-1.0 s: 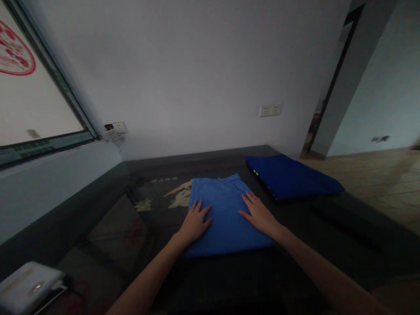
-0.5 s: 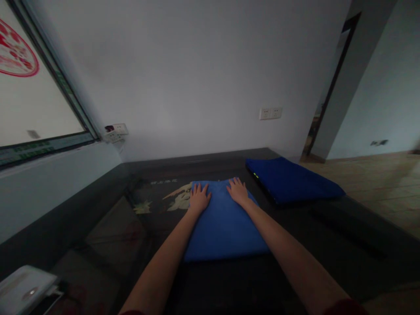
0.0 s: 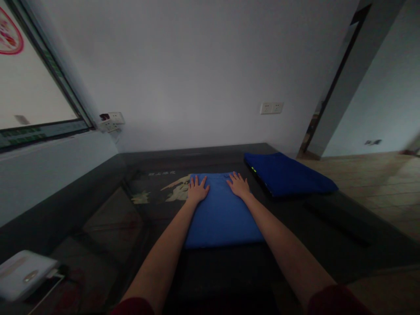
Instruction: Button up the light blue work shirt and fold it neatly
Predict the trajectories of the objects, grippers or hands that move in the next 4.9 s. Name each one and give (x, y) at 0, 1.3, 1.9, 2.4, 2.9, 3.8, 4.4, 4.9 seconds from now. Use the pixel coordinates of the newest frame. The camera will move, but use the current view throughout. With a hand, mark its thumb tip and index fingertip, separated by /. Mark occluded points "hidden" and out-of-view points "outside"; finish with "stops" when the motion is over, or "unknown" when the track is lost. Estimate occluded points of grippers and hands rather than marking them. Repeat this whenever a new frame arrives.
folded light blue garment: (220, 208) (220, 208) (220, 209) (221, 205) (242, 184) (293, 164) (287, 175) (285, 174)
right hand: (227, 180)/(230, 175) (277, 211)/(273, 209) (258, 205)/(256, 212) (250, 211)/(244, 203) (271, 179)/(260, 172) (330, 159)/(317, 154) (324, 178)/(315, 172) (307, 168)/(307, 169)

